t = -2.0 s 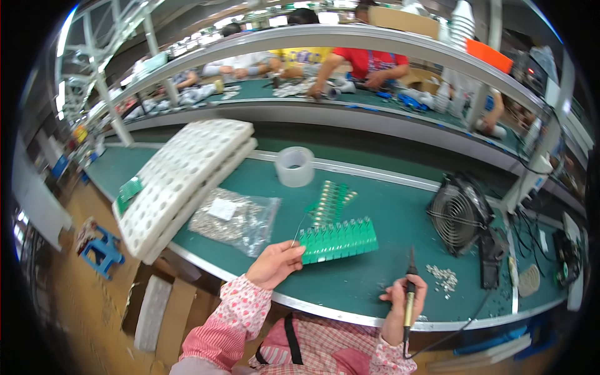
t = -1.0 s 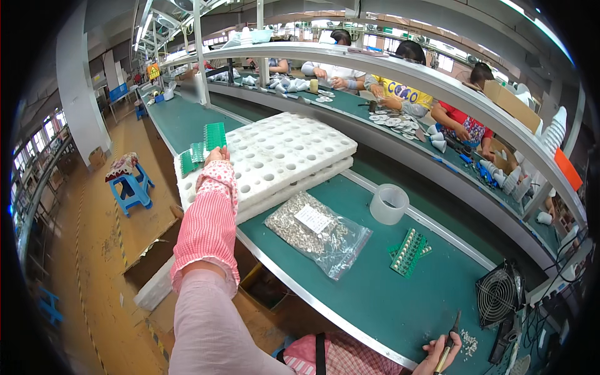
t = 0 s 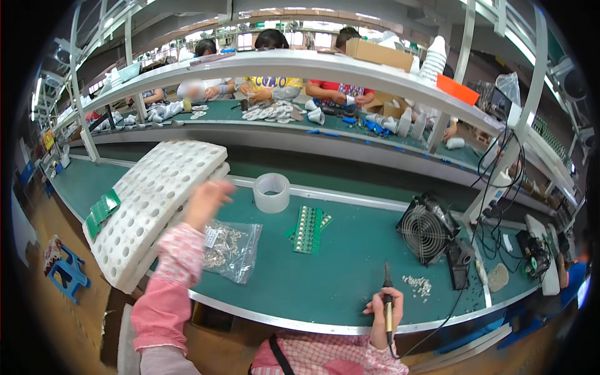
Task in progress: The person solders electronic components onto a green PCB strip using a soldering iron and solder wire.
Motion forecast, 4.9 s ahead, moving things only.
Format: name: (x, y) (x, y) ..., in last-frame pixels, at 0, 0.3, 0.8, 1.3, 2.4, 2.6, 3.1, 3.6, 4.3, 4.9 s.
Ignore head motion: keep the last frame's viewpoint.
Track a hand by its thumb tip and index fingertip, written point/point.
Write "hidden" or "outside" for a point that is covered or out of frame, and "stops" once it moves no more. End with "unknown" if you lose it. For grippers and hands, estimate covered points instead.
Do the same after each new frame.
green PCB strip: (307, 230) (307, 230) (308, 224) (351, 257) (361, 256) (347, 260) (350, 268) (351, 271) (349, 274) (349, 277)
soldering iron: (388, 300) (388, 301) (477, 299) (477, 269) stops
thin solder wire: hidden hidden (263, 217) (298, 260) (310, 267) (306, 260) (307, 264) (311, 263) (308, 264) (315, 263)
left hand: (221, 184)/(229, 188) (314, 232)/(299, 215) (306, 224)/(295, 211) (343, 248)/(346, 243) (346, 252)/(354, 249) (343, 253)/(346, 250) (347, 269)/(349, 264) (353, 277)/(357, 271) (358, 272)/(359, 266) (359, 275)/(355, 268)
right hand: (378, 296)/(384, 291) (376, 298)/(381, 292) (484, 291)/(478, 288) (476, 263)/(470, 258) (370, 288)/(360, 286) (364, 302)/(361, 296) (403, 281)/(407, 277) (404, 284)/(410, 277) (377, 274)/(378, 272) (369, 260)/(368, 263)

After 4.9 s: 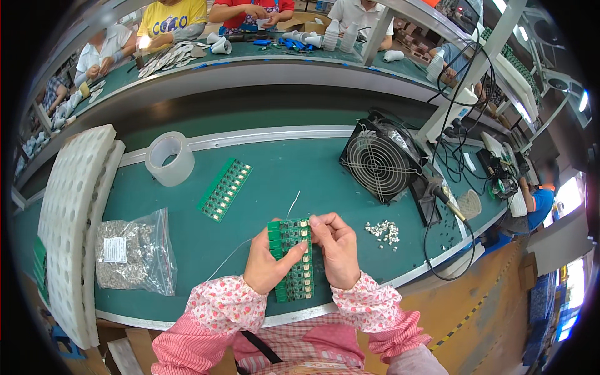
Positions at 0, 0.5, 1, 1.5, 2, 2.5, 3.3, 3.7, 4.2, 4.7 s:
right hand: (314, 222)/(313, 224) (314, 226)/(316, 227) (313, 224)/(315, 221) (370, 233)/(373, 225) (352, 244)/(357, 241) (349, 240)/(352, 234) (315, 235)/(312, 237) (317, 237)/(313, 240) (316, 238)/(317, 239) (314, 238)/(317, 236)

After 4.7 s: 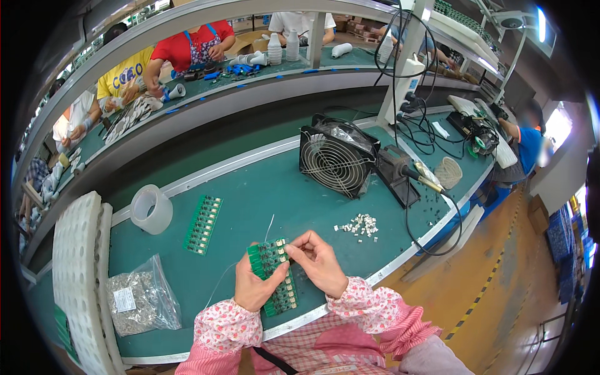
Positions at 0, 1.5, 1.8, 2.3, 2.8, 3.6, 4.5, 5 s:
green PCB strip: (274, 277) (271, 269) (270, 268) (271, 268) (270, 274) (268, 270) (272, 281) (267, 265)
left hand: (287, 265)/(279, 254) (279, 255)/(274, 246) (278, 253)/(274, 247) (278, 253)/(274, 245) (286, 264)/(277, 247) (279, 261)/(273, 249) (287, 275)/(280, 270) (274, 261)/(272, 249)
right hand: (289, 249)/(292, 247) (305, 245)/(303, 241) (300, 241)/(300, 240) (285, 243)/(286, 246) (285, 249)/(288, 247) (287, 254)/(288, 251) (293, 271)/(298, 272) (359, 244)/(365, 238)

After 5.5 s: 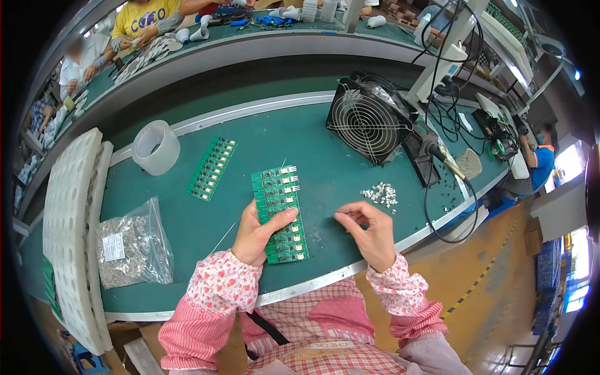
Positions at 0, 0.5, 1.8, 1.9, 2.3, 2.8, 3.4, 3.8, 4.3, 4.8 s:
green PCB strip: (280, 215) (284, 217) (286, 226) (285, 226) (284, 227) (272, 214) (274, 213) (271, 214) (278, 208) (282, 214)
left hand: (294, 211)/(288, 198) (300, 217)/(293, 202) (304, 228)/(300, 212) (304, 230)/(300, 213) (305, 234)/(301, 216) (287, 211)/(280, 199) (290, 214)/(286, 204) (284, 208)/(283, 202) (296, 216)/(291, 200) (301, 219)/(291, 200)
right hand: (341, 217)/(342, 212) (322, 215)/(320, 211) (310, 217)/(312, 214) (310, 218)/(312, 215) (314, 222)/(312, 215) (362, 202)/(367, 192) (358, 205)/(364, 203) (352, 211)/(356, 207) (315, 210)/(315, 207) (305, 206)/(306, 206)

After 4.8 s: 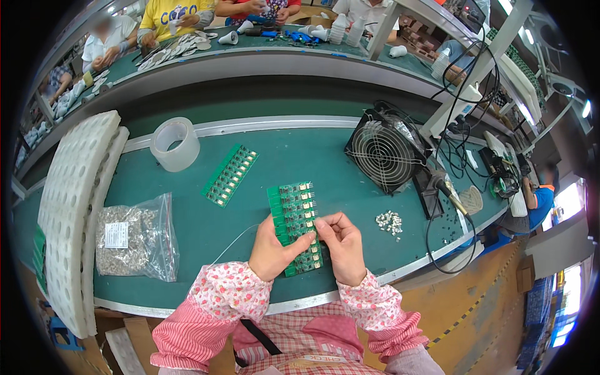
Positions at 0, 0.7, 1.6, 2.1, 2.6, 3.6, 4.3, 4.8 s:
right hand: (318, 223)/(318, 224) (320, 223)/(320, 220) (359, 230)/(363, 226) (351, 242)/(349, 233) (351, 242)/(350, 234) (323, 229)/(321, 228) (322, 231)/(322, 230) (316, 233)/(318, 232)

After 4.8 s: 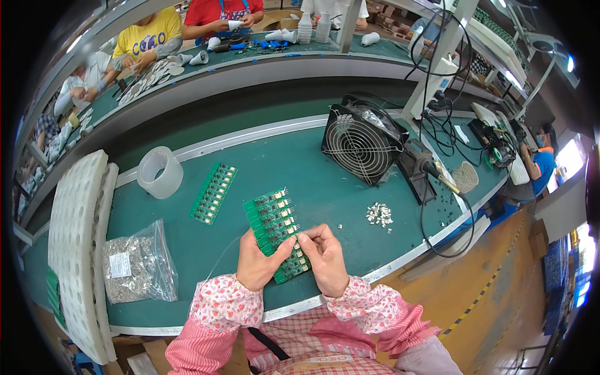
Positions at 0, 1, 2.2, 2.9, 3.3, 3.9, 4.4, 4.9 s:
green PCB strip: (277, 236) (280, 225) (283, 227) (282, 228) (272, 224) stops
right hand: (300, 238)/(303, 236) (344, 230)/(351, 227) (312, 238)/(311, 238) (309, 241)/(310, 238) (375, 226)/(377, 220) (328, 235)/(331, 229) (330, 236)/(332, 232) (307, 234)/(307, 236)

